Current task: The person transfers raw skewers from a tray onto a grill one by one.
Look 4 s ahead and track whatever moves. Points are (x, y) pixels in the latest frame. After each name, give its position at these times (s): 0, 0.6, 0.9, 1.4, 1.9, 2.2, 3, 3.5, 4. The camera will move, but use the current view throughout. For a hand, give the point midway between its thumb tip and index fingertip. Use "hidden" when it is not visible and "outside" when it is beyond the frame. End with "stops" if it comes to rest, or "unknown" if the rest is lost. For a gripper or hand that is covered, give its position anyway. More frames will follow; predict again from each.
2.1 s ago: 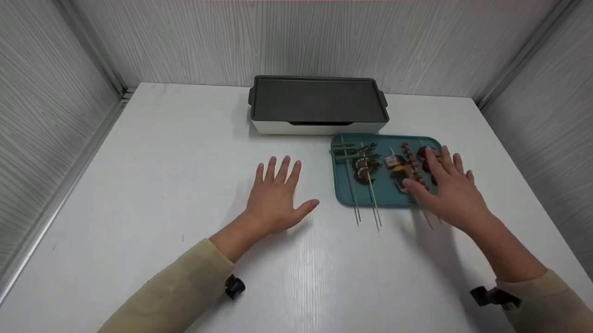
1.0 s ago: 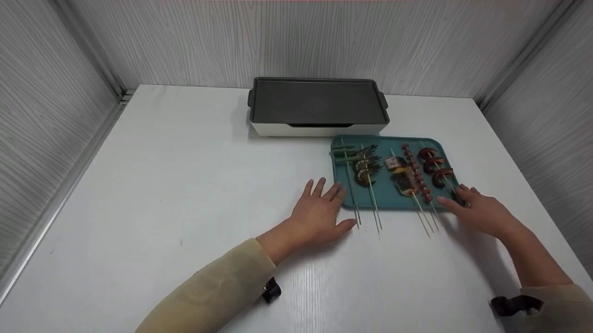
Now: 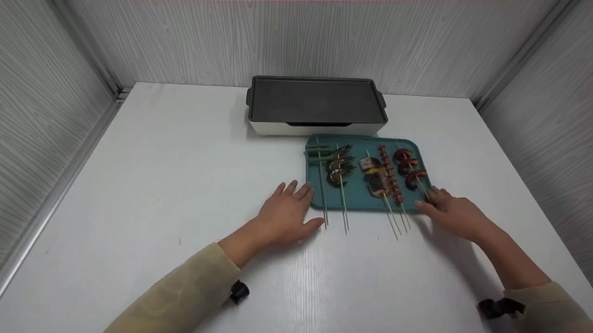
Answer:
teal tray: (367, 173) (344, 177) (332, 177) stops
green vegetable skewer: (320, 164) (297, 166) (284, 167) (285, 166) stops
shrimp skewer: (340, 171) (316, 173) (304, 174) stops
fish chunk skewer: (375, 178) (353, 179) (341, 180) stops
red curled meat skewer: (410, 169) (388, 171) (377, 171) stops
left hand: (313, 200) (288, 202) (274, 204) (273, 204) (273, 204) (274, 203) (274, 205) (286, 213) (293, 213)
right hand: (419, 193) (399, 193) (388, 193) (391, 194) (390, 197) stops

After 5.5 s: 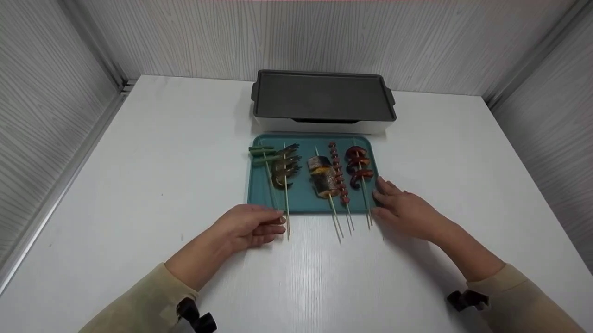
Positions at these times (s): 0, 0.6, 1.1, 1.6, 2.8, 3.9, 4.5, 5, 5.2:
green vegetable skewer: (267, 164) (260, 155) (262, 126) (272, 93) stops
left hand: (279, 211) (264, 202) (261, 180) (268, 139) (268, 121) (257, 143) (258, 188) (271, 210) (276, 212)

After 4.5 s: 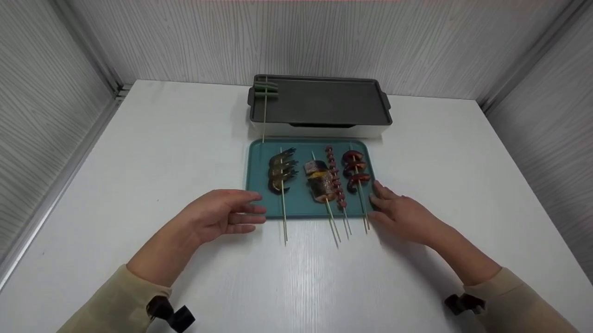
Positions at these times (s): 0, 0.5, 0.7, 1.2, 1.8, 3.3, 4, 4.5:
shrimp skewer: (282, 176) (282, 176) (282, 176) (282, 175) (282, 175) (282, 169) (289, 154) (294, 116)
left hand: (255, 194) (268, 215) (273, 217) (279, 218) (281, 218) (283, 207) (287, 195) (293, 158)

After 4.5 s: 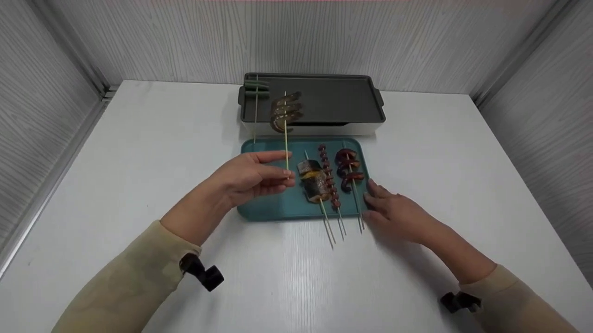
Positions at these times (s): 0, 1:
shrimp skewer: (285, 116) (288, 92)
left hand: (285, 159) (295, 118)

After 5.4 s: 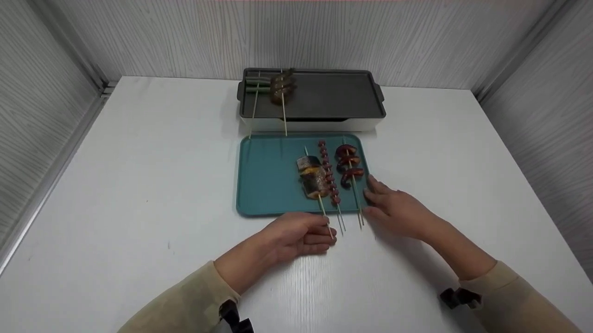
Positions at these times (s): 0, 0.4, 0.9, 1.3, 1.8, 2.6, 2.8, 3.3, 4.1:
fish chunk skewer: (312, 177) (311, 177) (310, 175) (309, 173) (308, 172) (320, 137) (324, 126) (323, 102) (315, 82)
left hand: (327, 218) (320, 216) (314, 209) (311, 207) (311, 206) (318, 178) (323, 167) (324, 139) (319, 110)

